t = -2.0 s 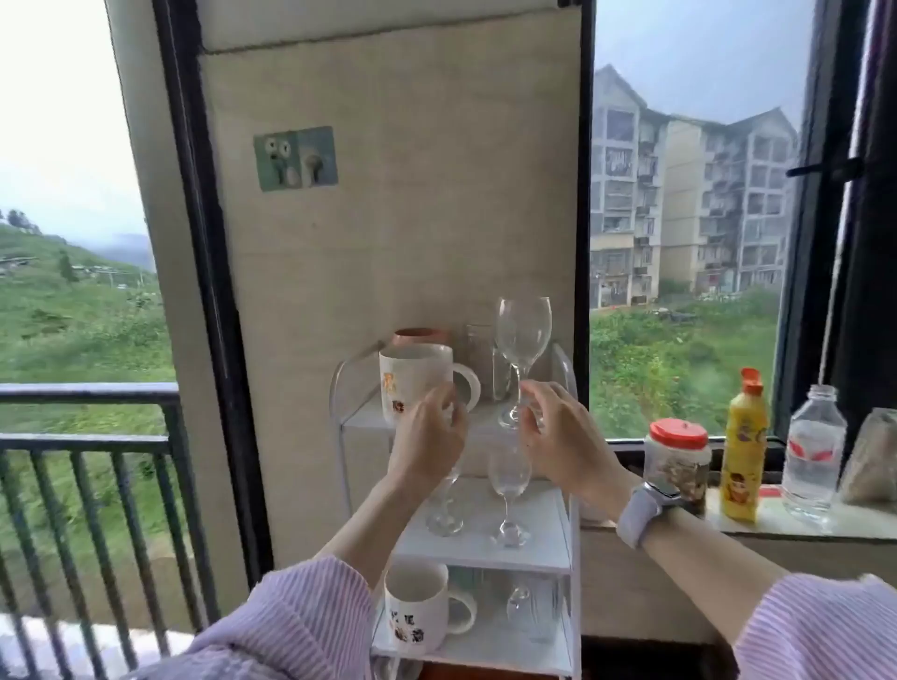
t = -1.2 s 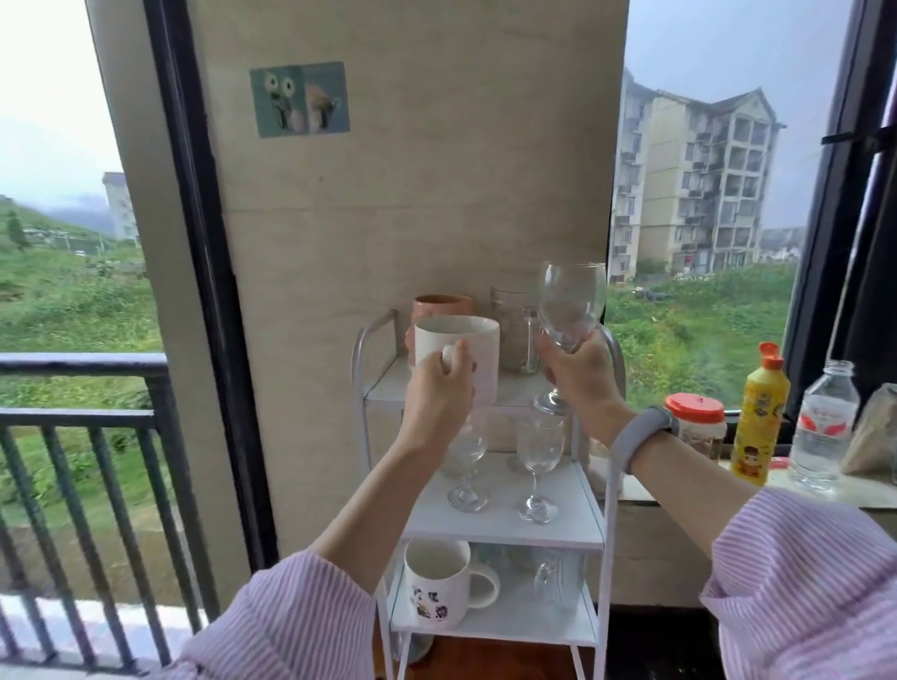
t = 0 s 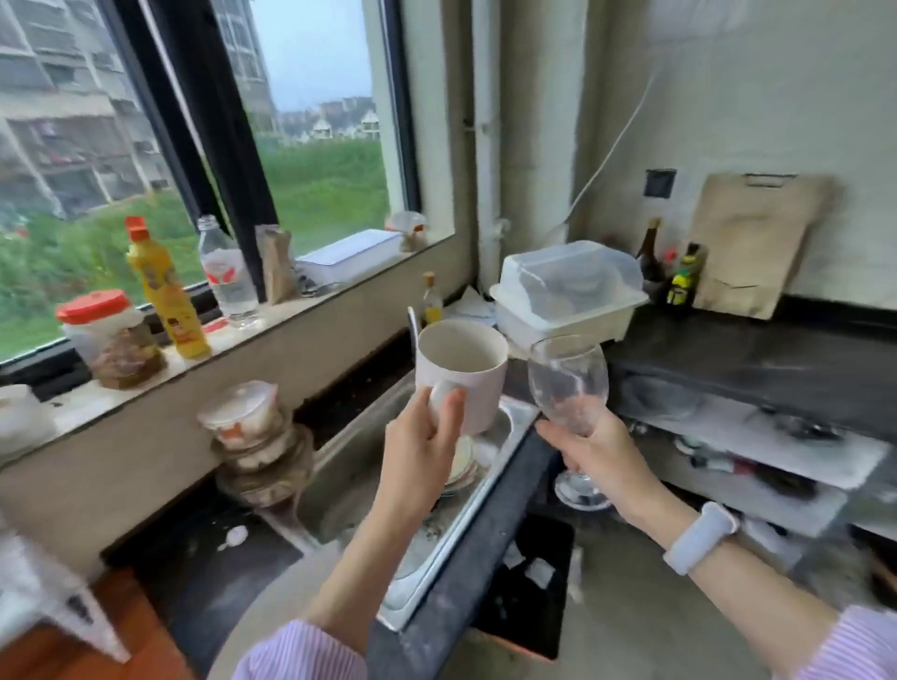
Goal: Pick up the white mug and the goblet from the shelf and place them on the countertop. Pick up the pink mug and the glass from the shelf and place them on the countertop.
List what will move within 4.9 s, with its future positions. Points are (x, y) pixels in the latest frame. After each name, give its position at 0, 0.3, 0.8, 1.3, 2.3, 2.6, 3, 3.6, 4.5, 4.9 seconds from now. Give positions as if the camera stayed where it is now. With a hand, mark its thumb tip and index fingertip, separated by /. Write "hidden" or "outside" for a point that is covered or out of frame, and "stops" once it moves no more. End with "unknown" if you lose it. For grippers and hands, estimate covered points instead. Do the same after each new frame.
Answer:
white ceramic mug: (461, 373) (709, 319) (845, 262) (863, 270) (836, 303) (833, 304) (833, 305) (833, 305) hidden hidden
large clear goblet: (570, 404) (850, 343) outside outside outside outside outside outside hidden hidden
left hand: (455, 388)/(434, 427) (705, 322)/(681, 350) (845, 257)/(841, 270) (863, 263)/(862, 273) (835, 305)/(834, 318) (834, 310)/(835, 321) (834, 322)/(819, 315) (826, 327)/(812, 315) (658, 296)/(639, 291) (558, 429)/(520, 425)
right hand: (535, 421)/(546, 407) (778, 369)/(788, 364) outside outside (870, 314)/(878, 311) (870, 317)/(874, 314) (872, 344)/(880, 336) (865, 340)/(869, 332) (694, 279)/(678, 281) (580, 363)/(556, 372)

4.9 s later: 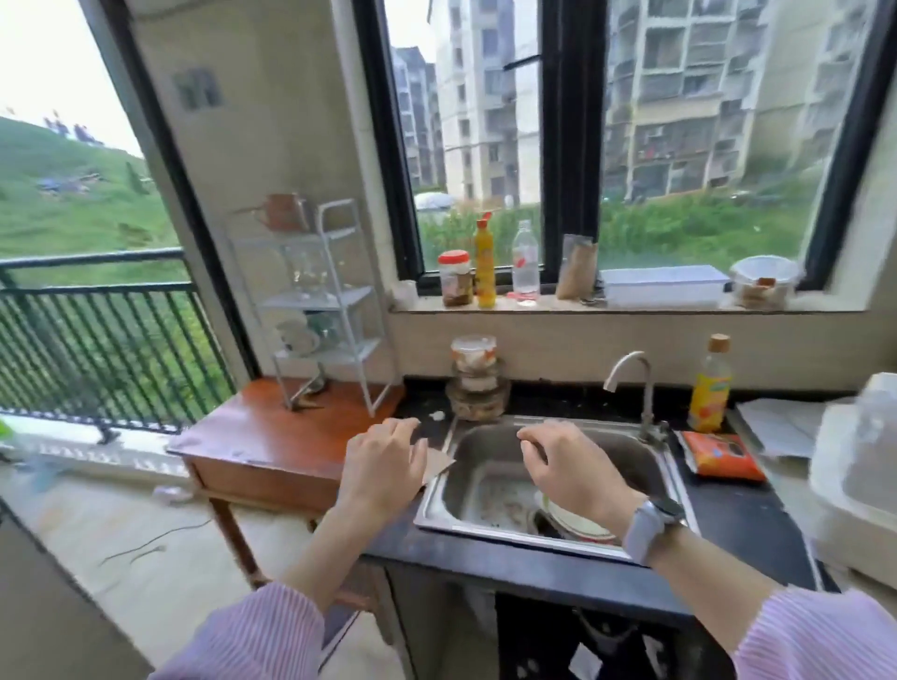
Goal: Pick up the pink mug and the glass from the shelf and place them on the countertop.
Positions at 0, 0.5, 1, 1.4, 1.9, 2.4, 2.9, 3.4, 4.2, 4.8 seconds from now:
pink ceramic mug: (285, 212) (285, 212) (285, 212) (285, 212) (278, 215) (251, 207) (245, 251) (376, 332) outside hidden
clear glass mug with handle: hidden (314, 212) (314, 212) (314, 212) (311, 211) (290, 200) (287, 256) (406, 361) outside hidden
left hand: (430, 439)/(423, 417) (242, 308)/(243, 306) (222, 230)/(224, 227) (259, 217)/(252, 208) (266, 206)/(267, 215) (245, 210)/(243, 220) (246, 264)/(241, 270) (377, 346)/(371, 355) outside unknown
right hand: (534, 441)/(525, 435) (320, 307)/(321, 314) (274, 228)/(278, 215) (295, 207)/(299, 211) (291, 194)/(289, 208) (275, 199)/(276, 211) (280, 265)/(276, 283) (402, 385)/(388, 406) outside unknown

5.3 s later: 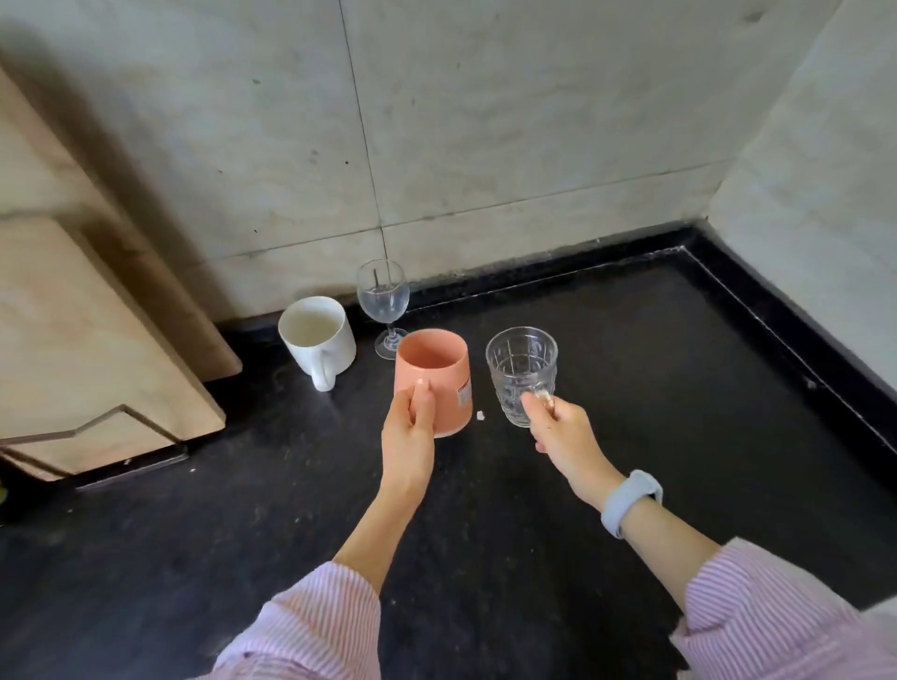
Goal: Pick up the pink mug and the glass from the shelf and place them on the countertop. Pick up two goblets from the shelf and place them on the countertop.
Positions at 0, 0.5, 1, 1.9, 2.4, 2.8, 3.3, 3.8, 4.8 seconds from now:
pink ceramic mug: (433, 380) (446, 318) (447, 303) stops
clear glass mug with handle: (523, 373) (503, 309) (502, 285) stops
left hand: (424, 382)/(438, 394) (442, 323)/(451, 344) (459, 320)/(463, 325) (255, 447)/(235, 420) unknown
right hand: (523, 396)/(534, 424) (502, 326)/(516, 347) (499, 301)/(498, 322) (333, 398)/(327, 372) unknown

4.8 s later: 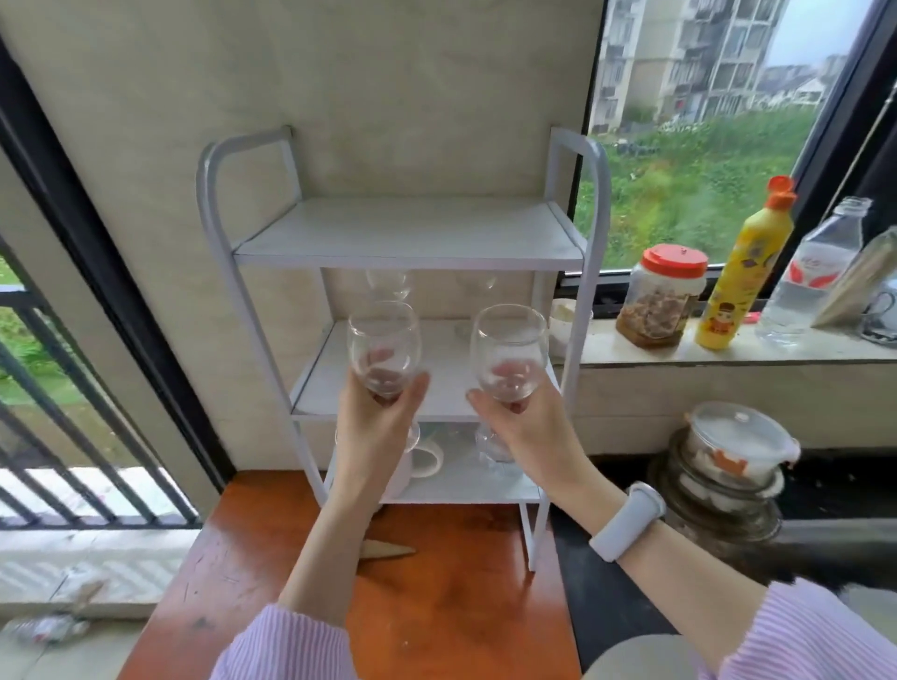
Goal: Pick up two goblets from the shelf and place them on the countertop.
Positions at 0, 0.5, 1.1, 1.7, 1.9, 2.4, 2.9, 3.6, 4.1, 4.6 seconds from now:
small clear goblet: (384, 360) (606, 553) hidden hidden hidden hidden hidden hidden hidden hidden
small clear goblet: (507, 365) (795, 628) hidden hidden hidden hidden hidden hidden hidden hidden
left hand: (428, 373)/(402, 350) (668, 600)/(643, 563) unknown
right hand: (465, 390)/(488, 368) (731, 643)/(759, 632) unknown

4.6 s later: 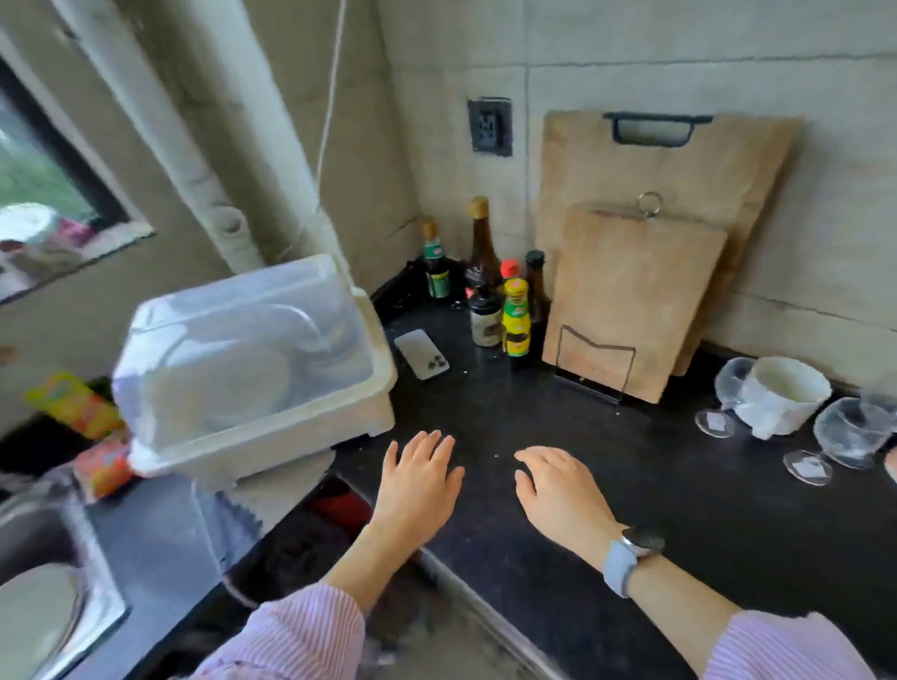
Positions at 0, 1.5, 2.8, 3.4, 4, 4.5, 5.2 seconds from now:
small clear goblet: hidden hidden hidden hidden hidden outside (703, 664)

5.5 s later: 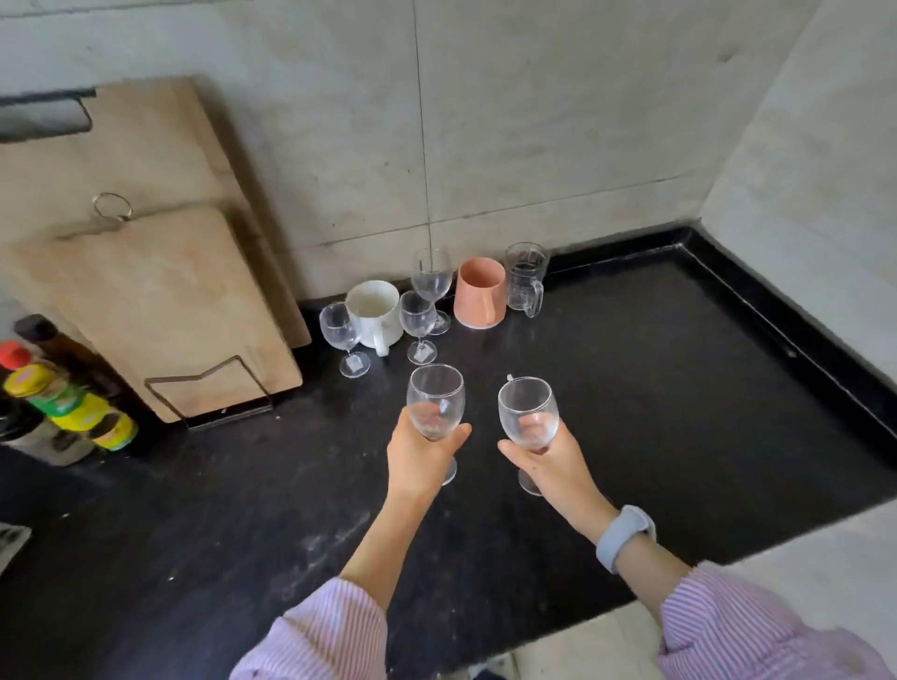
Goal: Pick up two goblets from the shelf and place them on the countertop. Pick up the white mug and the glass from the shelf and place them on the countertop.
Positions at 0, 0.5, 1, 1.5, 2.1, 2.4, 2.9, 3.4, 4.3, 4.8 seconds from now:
small clear goblet: (436, 411) (463, 328) (463, 318) (464, 317) (464, 317) (464, 317) hidden hidden hidden hidden
small clear goblet: (528, 423) (515, 334) (525, 330) (521, 330) (521, 330) (521, 330) hidden hidden hidden hidden
left hand: (467, 423)/(441, 407) (485, 337)/(462, 331) (484, 325)/(461, 314) (487, 377)/(465, 353) (406, 442)/(382, 420) outside unknown
right hand: (500, 437)/(513, 420) (490, 336)/(504, 319) (498, 330)/(511, 317) (510, 374)/(517, 347) (446, 429)/(442, 410) outside unknown

